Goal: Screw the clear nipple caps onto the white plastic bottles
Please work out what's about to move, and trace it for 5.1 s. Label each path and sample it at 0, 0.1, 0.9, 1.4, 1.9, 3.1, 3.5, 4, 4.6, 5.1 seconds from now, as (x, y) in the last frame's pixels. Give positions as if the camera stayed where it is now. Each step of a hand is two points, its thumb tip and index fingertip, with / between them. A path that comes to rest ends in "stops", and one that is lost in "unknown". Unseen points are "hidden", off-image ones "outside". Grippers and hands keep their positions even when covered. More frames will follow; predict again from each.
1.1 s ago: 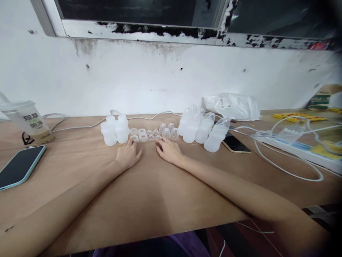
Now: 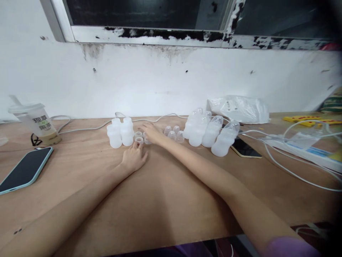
white plastic bottle: (197, 134) (197, 134) (161, 150) (151, 154) (150, 155) (146, 153) (147, 154) (146, 154) (146, 154) (142, 158)
clear dome cap: (202, 118) (202, 118) (178, 142) (165, 154) (167, 157) (185, 144) stops
left hand: (147, 151)/(143, 148) (147, 151)/(143, 149) (157, 157)/(153, 141) (157, 160)/(154, 149) (160, 160)/(152, 147) (156, 158)/(151, 148) (158, 160)/(149, 148) (155, 161)/(147, 146) (155, 160)/(146, 147) (149, 170)/(147, 156)
right hand: (147, 133)/(140, 128) (159, 125)/(153, 120) (170, 145)/(174, 137) (157, 156)/(154, 148) (160, 160)/(154, 151) (163, 153)/(163, 143) (153, 160)/(153, 150) (160, 153)/(155, 145) (158, 156)/(156, 150) (159, 161)/(153, 163)

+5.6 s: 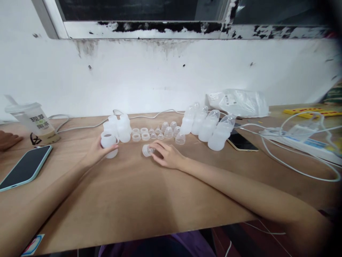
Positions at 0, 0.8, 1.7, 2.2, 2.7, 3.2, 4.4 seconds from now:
white plastic bottle: (187, 124) (187, 124) (187, 124) (187, 124) (187, 124) (185, 117) (153, 150)
clear dome cap: (191, 110) (191, 110) (191, 110) (191, 110) hidden hidden (164, 146)
translucent screw ring: (147, 151) (149, 148) (147, 144) (147, 142) stops
clear silicone nipple: (151, 150) (153, 147) (155, 141) (156, 142) (155, 141) (155, 141) hidden
left hand: (119, 144)/(115, 138) (130, 151)/(124, 135) (150, 147)/(148, 142) (147, 146)/(148, 140) (148, 146)/(149, 138) (149, 144)/(148, 133) (157, 154)/(154, 141)
right hand: (154, 155)/(149, 149) (150, 149)/(151, 144) (155, 141)/(156, 139) (156, 143)/(155, 137) (184, 117)/(186, 106) (181, 114)/(186, 104) (156, 151)/(157, 142)

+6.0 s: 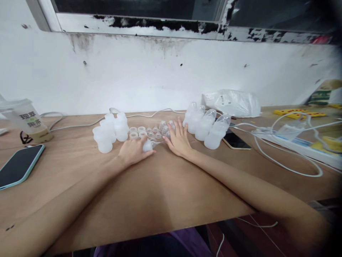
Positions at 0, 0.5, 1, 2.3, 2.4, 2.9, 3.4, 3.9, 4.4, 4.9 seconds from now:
white plastic bottle: (143, 146) (145, 148) (144, 149) (131, 148) (131, 144) (119, 141) (118, 140) stops
translucent screw ring: (149, 145) (151, 148) (150, 148) (154, 141) (154, 141) (151, 145) (151, 145) (151, 151) (151, 152) (140, 152)
clear silicone nipple: (155, 143) (154, 146) (152, 143) (160, 142) (160, 142) (158, 145) (158, 145) (157, 149) (155, 146) (162, 144)
left hand: (155, 152)/(146, 140) (160, 157)/(148, 143) (157, 156)/(147, 141) (148, 154)/(146, 143) (144, 148)/(144, 138) (127, 139)/(130, 131) (116, 142)/(123, 134) (150, 152)/(148, 138) (156, 155)/(152, 148) (144, 152)/(141, 146)
right hand: (165, 137)/(166, 125) (150, 147)/(153, 151) (156, 144)/(156, 142) (160, 146)/(158, 144) (160, 146)/(158, 142) (158, 148)/(156, 144) (157, 149)/(155, 144) (156, 154)/(154, 144) (158, 151)/(154, 147) (164, 145)/(161, 142)

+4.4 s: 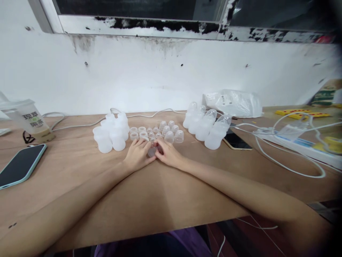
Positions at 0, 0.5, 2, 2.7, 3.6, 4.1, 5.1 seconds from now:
white plastic bottle: (215, 136) (215, 136) (215, 136) (215, 136) (215, 136) (162, 143) (137, 153)
clear dome cap: (226, 120) (226, 120) (226, 120) (226, 120) (198, 130) (182, 136) (180, 140)
translucent screw ring: (151, 151) (140, 151) (134, 141) hidden hidden hidden (133, 142)
clear silicone nipple: (155, 146) (162, 143) (160, 142) (159, 138) stops
left hand: (155, 154)/(152, 148) (144, 151)/(140, 146) (136, 147)/(140, 143) (134, 146)/(140, 141) (139, 147)/(143, 142) (145, 149)/(148, 142) (153, 160)/(145, 146)
right hand: (157, 151)/(154, 147) (164, 145)/(161, 142) (162, 147)/(158, 146) (172, 137)/(170, 128) (204, 112)/(218, 97) (179, 131)/(181, 133) (177, 150)/(176, 141)

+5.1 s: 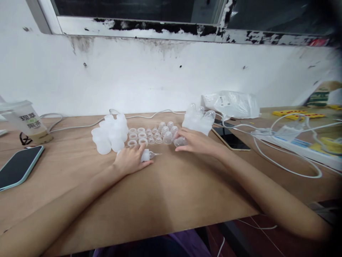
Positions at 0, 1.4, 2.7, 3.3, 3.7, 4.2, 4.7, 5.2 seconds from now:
translucent screw ring: (146, 155) (154, 155) (154, 153) (153, 153) (153, 154) (153, 154) (152, 154) (159, 148)
clear silicone nipple: (154, 155) (159, 155) (159, 153) (159, 152) (159, 153) (159, 155) (159, 153) (163, 147)
left hand: (153, 162)/(144, 148) (160, 162)/(148, 152) (160, 160)/(149, 150) (160, 160)/(148, 149) (160, 162)/(149, 150) (159, 161)/(149, 150) (159, 161)/(148, 149) (150, 159)/(142, 145)
right hand: (176, 152)/(176, 142) (154, 158)/(161, 162) (151, 157)/(152, 153) (152, 160)/(152, 150) (152, 157)/(154, 153) (154, 159)/(154, 151) (157, 156)/(157, 150) (163, 150)/(161, 145)

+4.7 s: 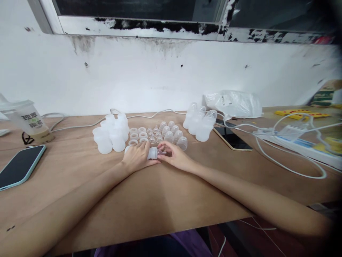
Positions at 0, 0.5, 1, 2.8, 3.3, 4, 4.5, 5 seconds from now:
white plastic bottle: (141, 153) (139, 150) (102, 156) hidden hidden (103, 153) stops
translucent screw ring: (153, 153) (160, 147) (157, 155) (157, 155) (156, 155) (156, 152) (150, 150) (147, 149)
clear silicone nipple: (160, 152) (164, 146) (159, 152) (159, 152) (159, 152) (158, 149) (160, 143) (157, 147)
left hand: (160, 160)/(149, 148) (151, 158)/(143, 144) (110, 155)/(97, 146) unknown
right hand: (158, 155)/(158, 150) (164, 149)/(162, 144) (159, 155)/(155, 150) (159, 155)/(155, 150) (157, 155)/(156, 150) (154, 152)/(155, 150) (158, 142)/(158, 144) (157, 150)/(156, 145)

